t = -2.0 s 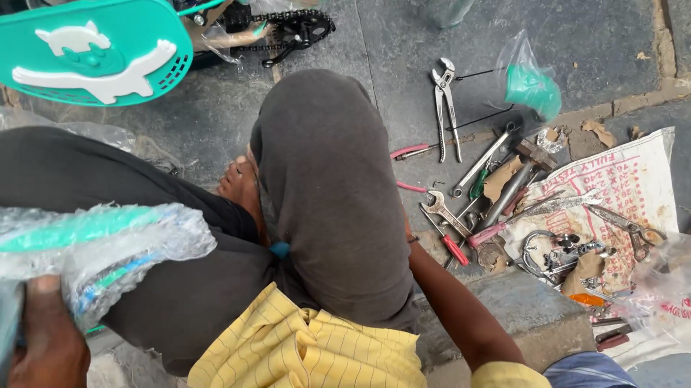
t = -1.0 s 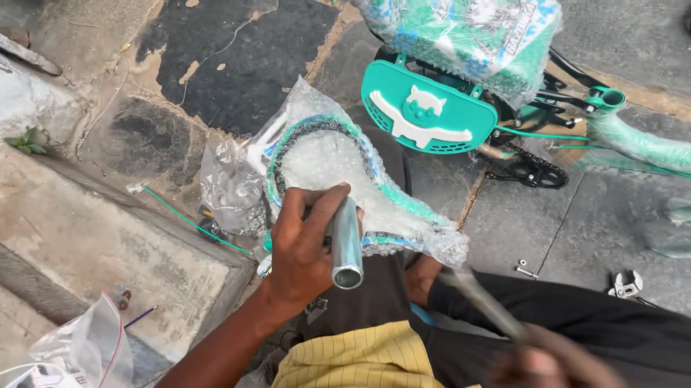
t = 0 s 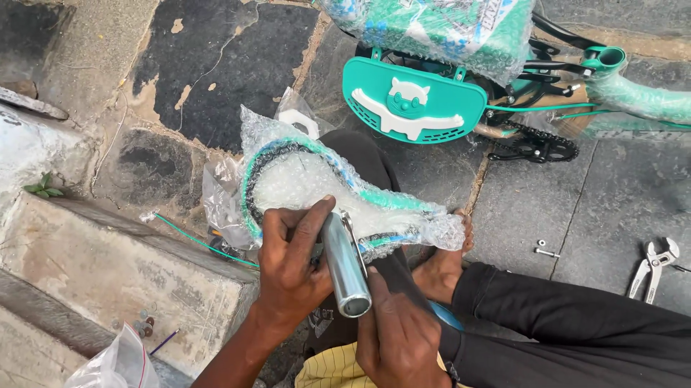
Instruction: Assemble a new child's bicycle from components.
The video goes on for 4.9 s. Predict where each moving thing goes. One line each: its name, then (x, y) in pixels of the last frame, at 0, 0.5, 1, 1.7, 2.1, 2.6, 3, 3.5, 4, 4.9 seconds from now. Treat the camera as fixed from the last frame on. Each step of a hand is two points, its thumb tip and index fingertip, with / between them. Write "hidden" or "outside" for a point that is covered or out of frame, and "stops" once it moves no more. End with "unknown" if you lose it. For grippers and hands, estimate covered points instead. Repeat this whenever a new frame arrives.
bubble-wrapped bicycle saddle with metal seat post: (329, 199) (324, 192) (340, 194) (338, 191) (334, 189) (340, 195) (335, 185) (340, 199) stops
steel open-ended wrench: (358, 253) (412, 166) (363, 252) (363, 249) (387, 191) (370, 251) (379, 186) (366, 249) (415, 227) (371, 251)
left hand: (343, 240)/(327, 197) (337, 232)/(337, 196) (337, 237)/(334, 195) (339, 232)/(332, 193) (342, 231)/(346, 199) (344, 235)/(337, 197) (340, 230)/(346, 194) (344, 234)/(338, 200) stops
right hand: (373, 296)/(381, 270) (433, 191)/(432, 163) (367, 297)/(371, 269) (374, 291)/(378, 265) (384, 196)/(385, 166) (389, 289)/(389, 267) (386, 171)/(383, 141) (384, 294)/(388, 268) (436, 260)/(436, 239) (395, 280)/(400, 261)

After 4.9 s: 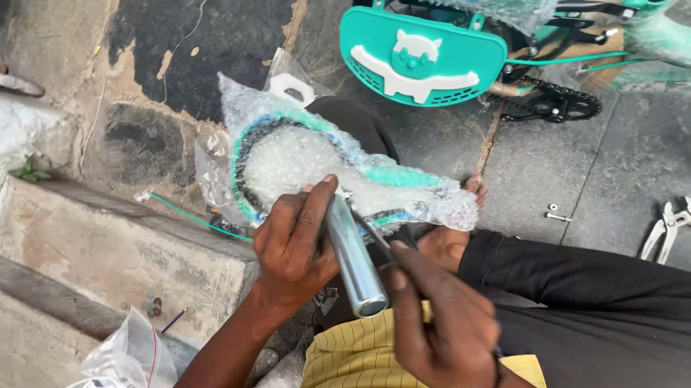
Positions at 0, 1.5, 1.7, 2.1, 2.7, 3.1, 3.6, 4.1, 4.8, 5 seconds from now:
bubble-wrapped bicycle saddle with metal seat post: (329, 176) (318, 182) (314, 179) (327, 184) (322, 182) (325, 186) (317, 184) (325, 187) (320, 194) (316, 198)
steel open-ended wrench: (375, 237) (383, 205) (378, 188) (371, 247) (416, 254) (371, 234) (388, 238) (378, 226) (367, 255) (368, 243)
left hand: (338, 208)/(328, 176) (330, 222)/(335, 189) (330, 218)/(328, 190) (334, 223)/(329, 190) (334, 218)/(321, 188) (337, 222)/(326, 189) (331, 222)/(320, 190) (333, 227)/(326, 191) (329, 237)/(322, 202) (328, 233)/(319, 199)
right hand: (405, 268)/(409, 247) (394, 198)/(396, 170) (396, 181)/(398, 149) (393, 281)/(392, 272) (453, 287)/(464, 271) (396, 252)/(401, 234) (419, 264)/(429, 253) (381, 242)/(392, 210) (395, 293)/(394, 284) (400, 279)/(399, 264)

